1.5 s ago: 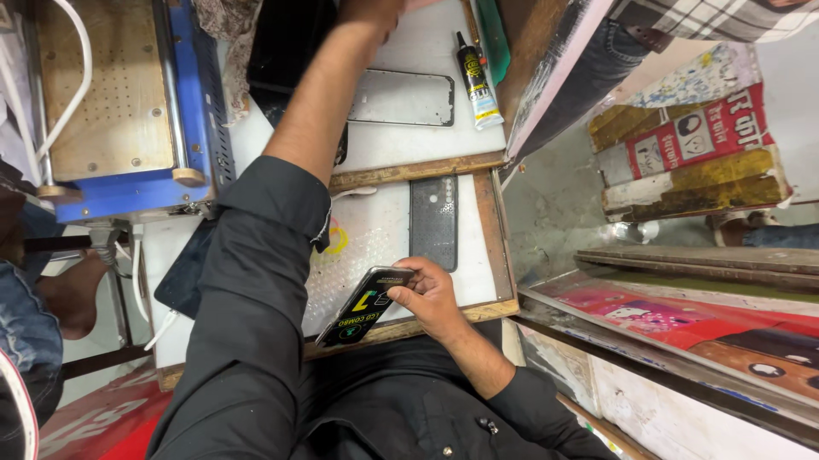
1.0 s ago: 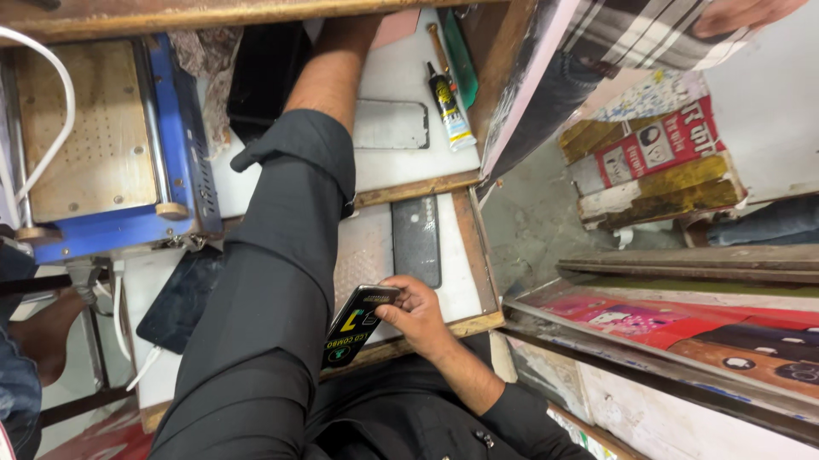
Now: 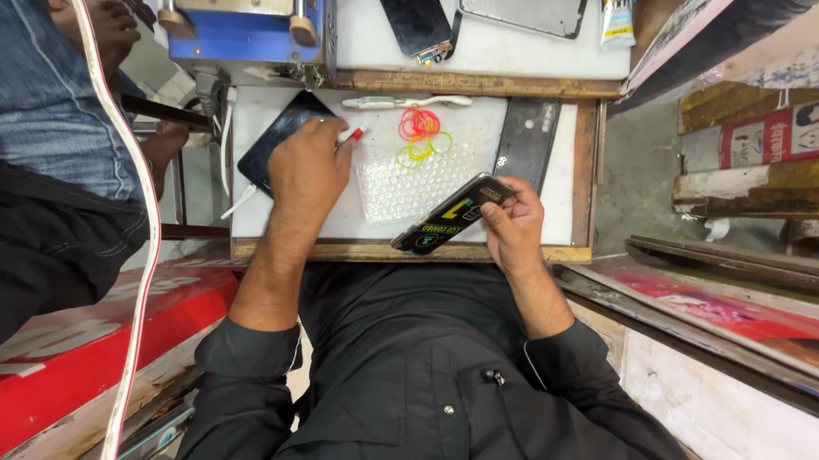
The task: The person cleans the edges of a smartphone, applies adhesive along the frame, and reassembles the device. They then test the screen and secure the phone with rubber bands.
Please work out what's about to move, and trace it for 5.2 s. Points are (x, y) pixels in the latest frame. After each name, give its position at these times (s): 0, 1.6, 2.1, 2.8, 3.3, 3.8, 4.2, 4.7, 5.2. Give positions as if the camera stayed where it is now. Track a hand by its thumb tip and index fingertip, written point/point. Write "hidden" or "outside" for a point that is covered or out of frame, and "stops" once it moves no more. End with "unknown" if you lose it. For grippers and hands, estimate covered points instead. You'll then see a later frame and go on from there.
smartphone with LCD COMBO screen film: (450, 215) (334, 236) (358, 216) (340, 202) (332, 203) (348, 197) (359, 203) (419, 218) (391, 191)
yellow-green rubber band: hidden hidden hidden (416, 147) (426, 147) (462, 151) (469, 152) hidden hidden
yellow rubber band: hidden hidden hidden hidden hidden (462, 141) (472, 137) (473, 122) (473, 105)
left hand: (357, 141)/(346, 126) (333, 233)/(325, 208) (354, 208)/(343, 182) (336, 194)/(329, 173) (329, 195)/(323, 176) (346, 188)/(341, 166) (357, 193)/(354, 170) (417, 192)/(425, 171) (389, 165)/(392, 142)
right hand: (483, 196)/(494, 167) outside outside (411, 246)/(406, 234) (433, 158)/(432, 148) (471, 149)/(473, 147) (478, 140)/(475, 147) (463, 166)/(462, 168) (464, 138)/(468, 134)

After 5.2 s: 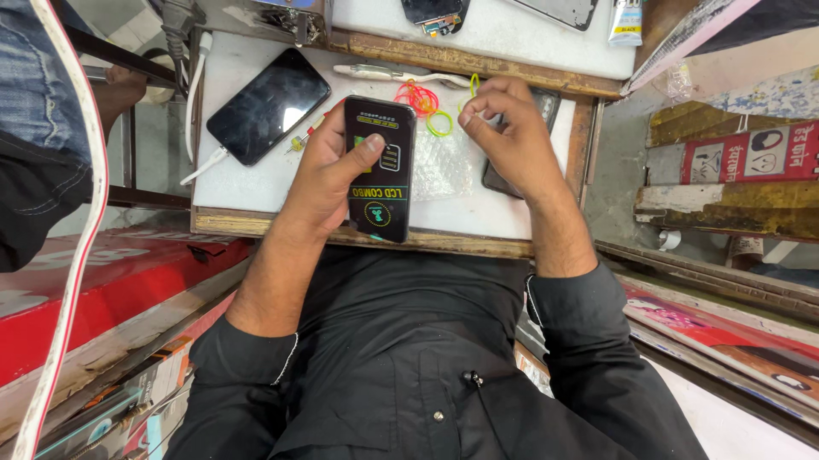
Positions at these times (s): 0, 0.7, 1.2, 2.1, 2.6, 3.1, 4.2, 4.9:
smartphone with LCD COMBO screen film: (380, 169) (415, 214) (321, 81) (460, 207) (468, 261) (459, 249) (421, 170) (374, 228)
yellow-green rubber band: hidden (465, 164) (395, 185) (490, 198) (479, 268) (467, 254) (424, 193) (387, 264)
left hand: (381, 139)/(385, 115) (418, 185)/(432, 164) (288, 38)/(296, 27) (457, 222)/(452, 198) (477, 257)/(479, 215) (469, 241)/(466, 202) (368, 188)/(357, 150) (365, 206)/(386, 138)
right hand: (461, 121)/(465, 117) (483, 155)/(476, 162) (448, 282)/(452, 274) (506, 199)/(478, 195) (579, 227)/(515, 225) (563, 206)/(516, 201) (468, 196)/(479, 169) (397, 284)/(399, 252)

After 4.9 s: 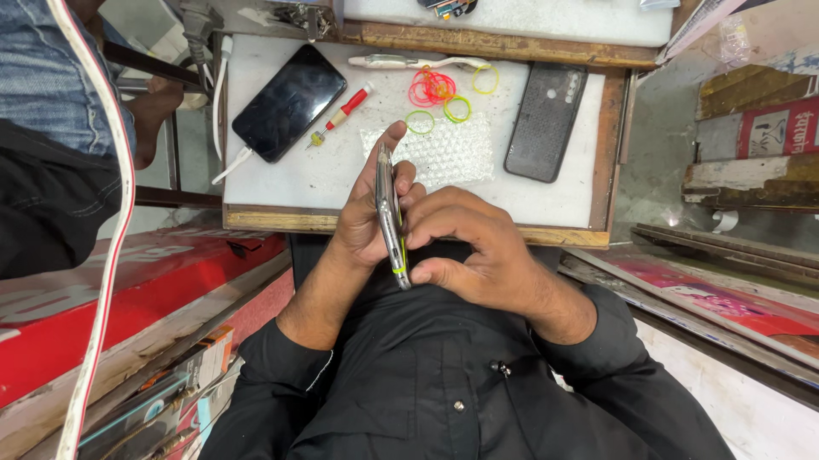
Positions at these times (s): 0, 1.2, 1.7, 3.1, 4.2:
smartphone with LCD COMBO screen film: (390, 217) (415, 197) (349, 199) (428, 211) (431, 186)
yellow-green rubber band: (402, 253) (424, 223) (357, 216) (411, 206) (413, 171)
yellow-green rubber band: (457, 109) (457, 109) (457, 109) hidden (459, 183)
left hand: (381, 196)/(403, 126) (376, 178)/(383, 128) (312, 200)/(293, 152) (433, 198)/(439, 158) (447, 186)/(422, 141)
right hand: (413, 272)/(415, 240) (446, 269)/(479, 243) (425, 243)/(439, 220) (470, 168)/(467, 168) (447, 248)/(452, 161)

